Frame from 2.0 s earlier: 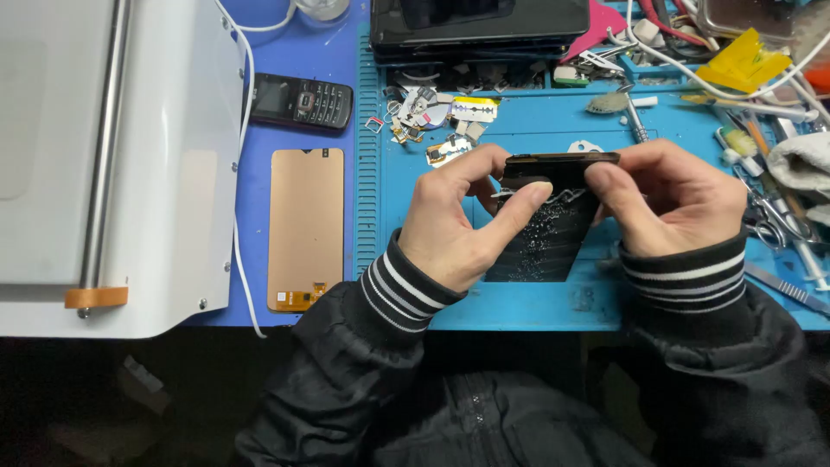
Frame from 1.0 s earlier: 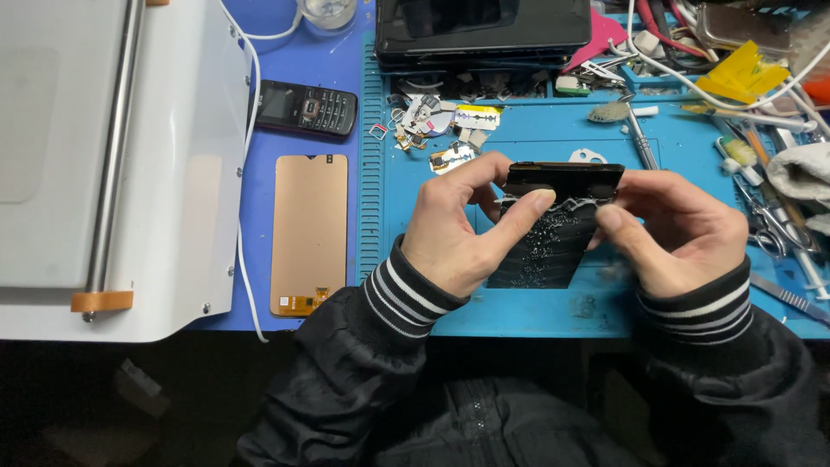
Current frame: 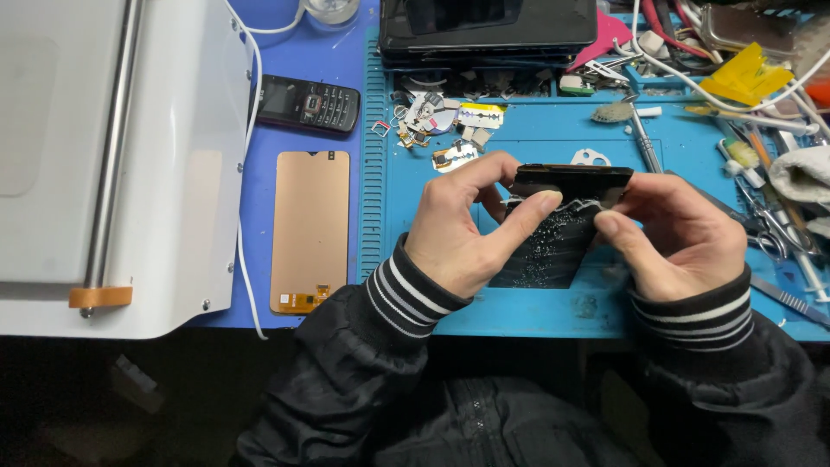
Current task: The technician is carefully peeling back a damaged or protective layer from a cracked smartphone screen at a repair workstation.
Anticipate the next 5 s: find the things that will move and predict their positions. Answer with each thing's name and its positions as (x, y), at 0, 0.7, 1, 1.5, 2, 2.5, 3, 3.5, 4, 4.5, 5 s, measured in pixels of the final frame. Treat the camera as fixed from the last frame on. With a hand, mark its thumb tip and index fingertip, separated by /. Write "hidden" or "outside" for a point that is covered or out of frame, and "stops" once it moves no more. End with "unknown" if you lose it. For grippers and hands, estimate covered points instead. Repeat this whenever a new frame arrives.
black smartphone screen with peeling film: (556, 222) (559, 225) (558, 223) (563, 222) (561, 224) (560, 224) (561, 223) (560, 224) (561, 238) stops
left hand: (550, 205)/(526, 197) (552, 209)/(532, 205) (553, 205)/(531, 200) (558, 206)/(536, 194) (559, 207)/(537, 203) (560, 204)/(537, 202) (558, 204)/(539, 200) (556, 203)/(534, 200) (558, 211)/(542, 221) (558, 214)/(539, 225) (560, 212)/(534, 227)
right hand: (601, 227)/(612, 185) (610, 228)/(622, 191) (591, 214)/(618, 186) (589, 208)/(618, 192) (616, 205)/(627, 197) (612, 243)/(624, 185) (602, 244)/(635, 172) (578, 231)/(607, 192) (575, 234)/(593, 200) (567, 231)/(584, 204) (573, 229)/(586, 206)

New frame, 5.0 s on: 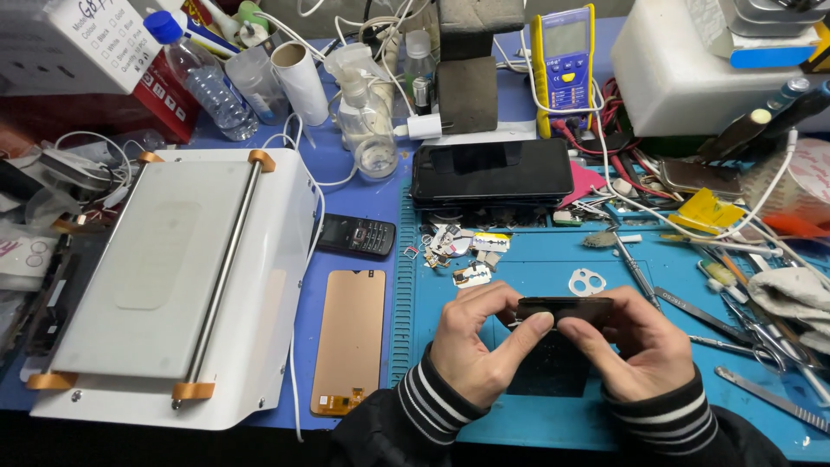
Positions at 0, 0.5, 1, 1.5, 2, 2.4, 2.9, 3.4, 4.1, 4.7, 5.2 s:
left hand: (544, 321)/(527, 332) (544, 321)/(522, 330) (542, 325)/(521, 325) (544, 321)/(528, 301) (542, 330)/(531, 320) (566, 318)/(536, 319) (560, 329)/(533, 312) (518, 349)/(533, 299) (545, 363)/(529, 304) (532, 350)/(529, 316) (521, 328)/(516, 324)
right hand: (569, 334)/(577, 314) (568, 330)/(573, 307) (567, 332)/(569, 317) (558, 343)/(565, 306) (562, 347)/(585, 303) stops

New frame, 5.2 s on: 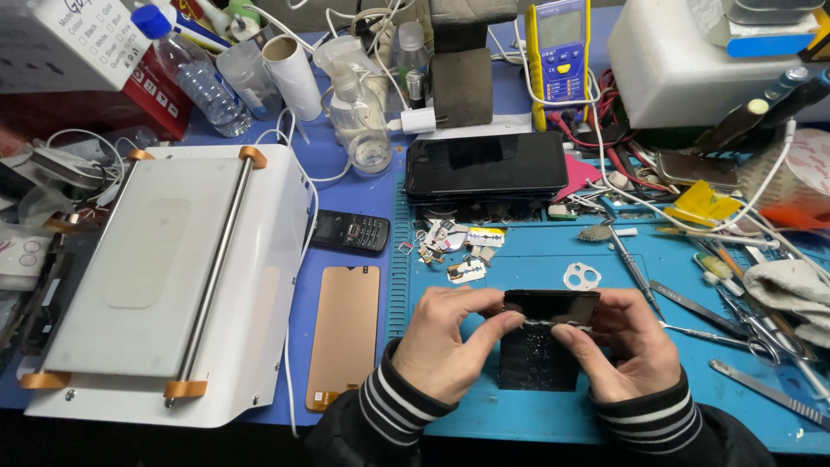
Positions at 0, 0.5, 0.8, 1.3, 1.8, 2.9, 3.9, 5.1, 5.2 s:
left hand: (515, 320)/(510, 316) (527, 315)/(508, 322) (528, 337)/(520, 296) (500, 326)/(510, 309) (518, 319)/(505, 322) (481, 320)/(494, 305) (477, 295)/(486, 293) (518, 313)/(518, 310) (518, 321)/(515, 317)

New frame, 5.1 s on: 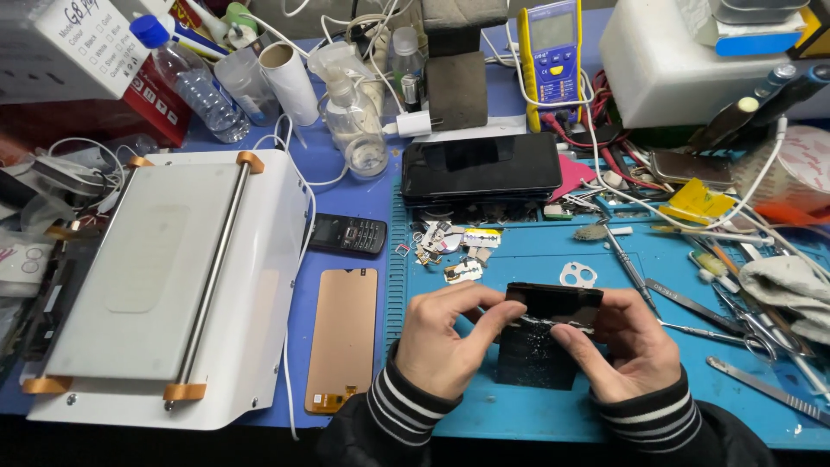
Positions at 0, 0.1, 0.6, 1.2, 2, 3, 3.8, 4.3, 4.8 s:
left hand: (514, 312)/(514, 309) (514, 319)/(511, 316) (534, 319)/(522, 312) (506, 343)/(517, 306) (529, 325)/(521, 311) (509, 339)/(511, 330) (513, 345)/(517, 325) (528, 335)/(520, 329) (532, 345)/(515, 331)
right hand: (560, 341)/(582, 301) (561, 341)/(582, 302) (561, 342)/(582, 302) (559, 346)/(582, 303) (557, 340)/(578, 295) (534, 323)/(550, 295) (535, 324)/(544, 308) (537, 364)/(549, 309) (543, 331)/(548, 307)

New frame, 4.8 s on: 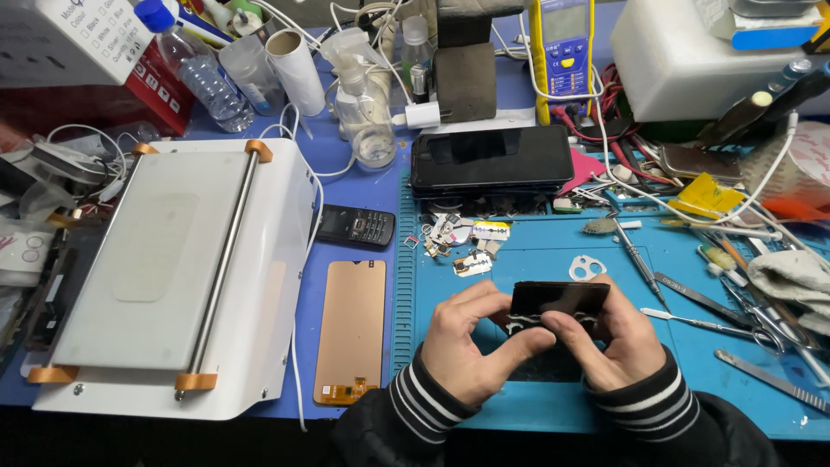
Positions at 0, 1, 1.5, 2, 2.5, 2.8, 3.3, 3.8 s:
black smartphone screen with peeling film: (552, 330) (551, 334) (554, 329) (548, 323) (550, 318) stops
left hand: (547, 339)/(528, 324) (546, 321)/(518, 330) (539, 334)/(531, 320) (550, 310)/(519, 314) (540, 324)/(539, 301) (542, 313)/(537, 299) (531, 329)/(532, 296) (537, 312)/(526, 308)
right hand: (553, 325)/(558, 301) (559, 339)/(559, 304) (571, 325)/(581, 285) (568, 329)/(574, 282) (562, 312)/(572, 264) (572, 330)/(578, 267) (555, 305)/(566, 278) (571, 340)/(598, 277)

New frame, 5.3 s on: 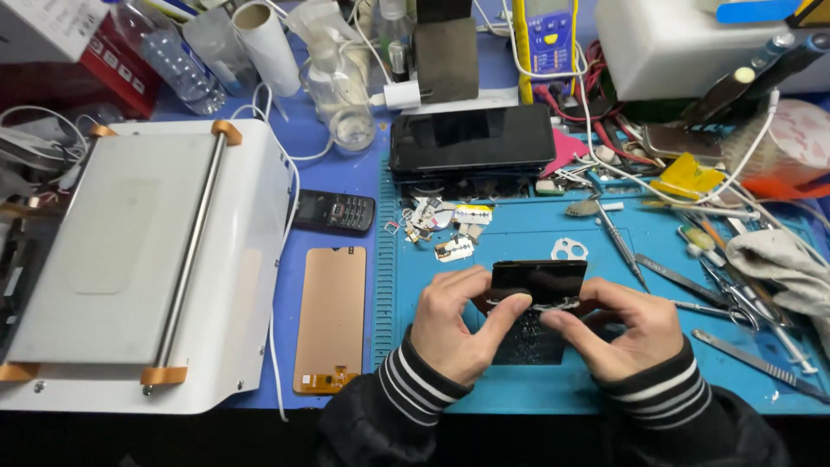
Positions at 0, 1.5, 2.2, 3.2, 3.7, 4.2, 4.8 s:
right hand: (551, 321)/(560, 315) (571, 307)/(570, 303) (575, 313)/(574, 292) (565, 302)/(564, 296) (577, 333)/(579, 323) (577, 319)/(570, 313) (566, 310)/(570, 314)

